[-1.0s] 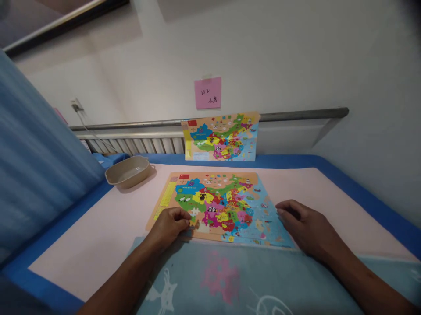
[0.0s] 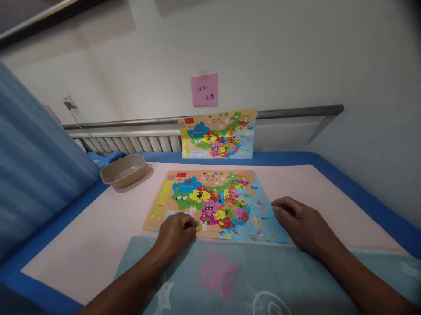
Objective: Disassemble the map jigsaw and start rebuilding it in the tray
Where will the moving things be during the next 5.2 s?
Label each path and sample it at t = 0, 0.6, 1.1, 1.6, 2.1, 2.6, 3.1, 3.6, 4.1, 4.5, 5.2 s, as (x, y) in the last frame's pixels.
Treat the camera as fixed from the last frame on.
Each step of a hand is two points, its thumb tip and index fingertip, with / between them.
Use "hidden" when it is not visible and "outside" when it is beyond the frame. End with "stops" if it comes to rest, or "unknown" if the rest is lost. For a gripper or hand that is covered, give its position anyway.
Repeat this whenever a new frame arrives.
green jigsaw piece: (198, 226) (196, 224) (198, 226) (202, 231) (200, 234) (196, 228) (193, 221) (189, 215) (186, 215) (185, 215) (191, 230)
tan jigsaw piece: hidden hidden hidden hidden (283, 209) (283, 209) (280, 207) (277, 205) (267, 209) (266, 216) (268, 214)
left hand: (189, 230)/(196, 230) (188, 228)/(194, 227) (189, 230)/(194, 229) (195, 234)/(197, 235) (201, 234)/(199, 239) (194, 216)/(193, 221) (181, 213)/(182, 206) (192, 216)/(190, 209) unknown
right hand: (275, 207)/(271, 209) (274, 207)/(271, 210) (273, 207)/(271, 210) (277, 203)/(275, 206) (294, 205)/(288, 205) (289, 210)/(282, 208) (281, 207)/(279, 209) (278, 200)/(277, 199) (267, 212)/(264, 210) (265, 215)/(267, 220) (265, 209)/(268, 215)

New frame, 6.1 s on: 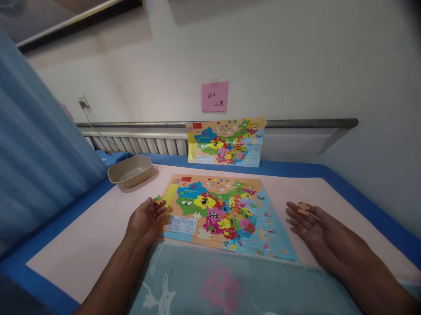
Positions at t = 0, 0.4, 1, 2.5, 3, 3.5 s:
green jigsaw piece: (159, 199) (150, 194) (158, 195) hidden hidden hidden
tan jigsaw piece: (304, 208) (303, 207) (307, 208) (294, 212) (292, 212) (289, 202)
left hand: (154, 198)/(156, 201) (136, 194)/(148, 195) (139, 194)/(143, 196) unknown
right hand: (305, 204)/(297, 205) (322, 201)/(300, 201) (321, 204)/(301, 202) (289, 209)/(289, 211) (287, 209)/(290, 213) (286, 199)/(285, 200)

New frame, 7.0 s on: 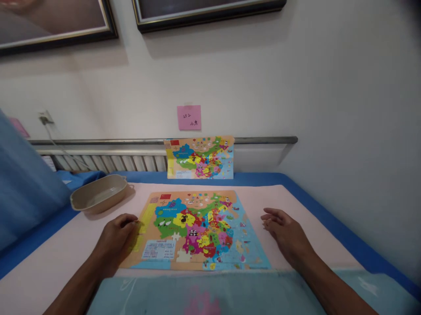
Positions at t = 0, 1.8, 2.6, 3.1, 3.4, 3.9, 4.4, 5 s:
right hand: (264, 221)/(263, 210) (265, 231)/(262, 230) (281, 278)/(290, 292) (282, 267)/(282, 269) (288, 263)/(285, 269) (273, 253)/(264, 241) (267, 266)/(261, 241) (232, 248)/(243, 217)

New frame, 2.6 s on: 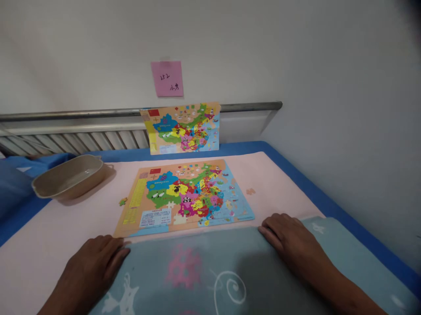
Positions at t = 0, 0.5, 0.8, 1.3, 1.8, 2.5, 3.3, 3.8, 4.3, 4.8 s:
right hand: (259, 226)/(264, 234) (260, 218)/(259, 219) (265, 214)/(262, 219) (254, 209)/(247, 200) (249, 220)/(244, 201) (219, 210)/(228, 182) (241, 191)/(250, 196) (280, 187)/(295, 200) (277, 188)/(291, 199) (272, 189)/(287, 200)

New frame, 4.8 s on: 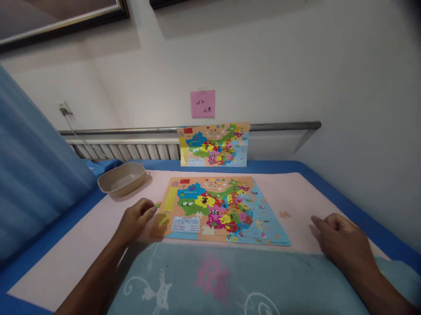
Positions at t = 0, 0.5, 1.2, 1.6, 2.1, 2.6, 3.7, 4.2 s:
left hand: (156, 207)/(154, 211) (201, 235)/(210, 236) (149, 213)/(150, 216) (156, 219)/(157, 225) (155, 218)/(157, 224) (157, 215)/(158, 222) (160, 218)/(160, 225) (162, 216)/(160, 225)
right hand: (311, 215)/(333, 231) (309, 213)/(330, 228) (302, 216)/(301, 222) (287, 223)/(287, 230) (286, 224)/(285, 230) (287, 222)/(286, 230) (287, 214)/(280, 219) (284, 215)/(276, 215)

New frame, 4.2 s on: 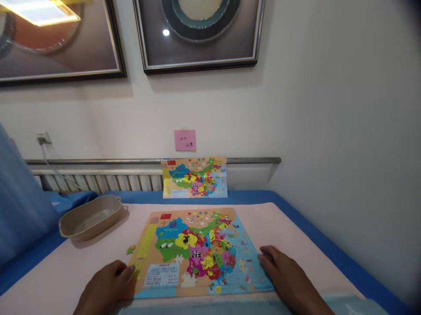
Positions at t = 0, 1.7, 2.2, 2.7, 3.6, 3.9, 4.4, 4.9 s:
left hand: (133, 264)/(130, 277) (128, 258)/(127, 267) unknown

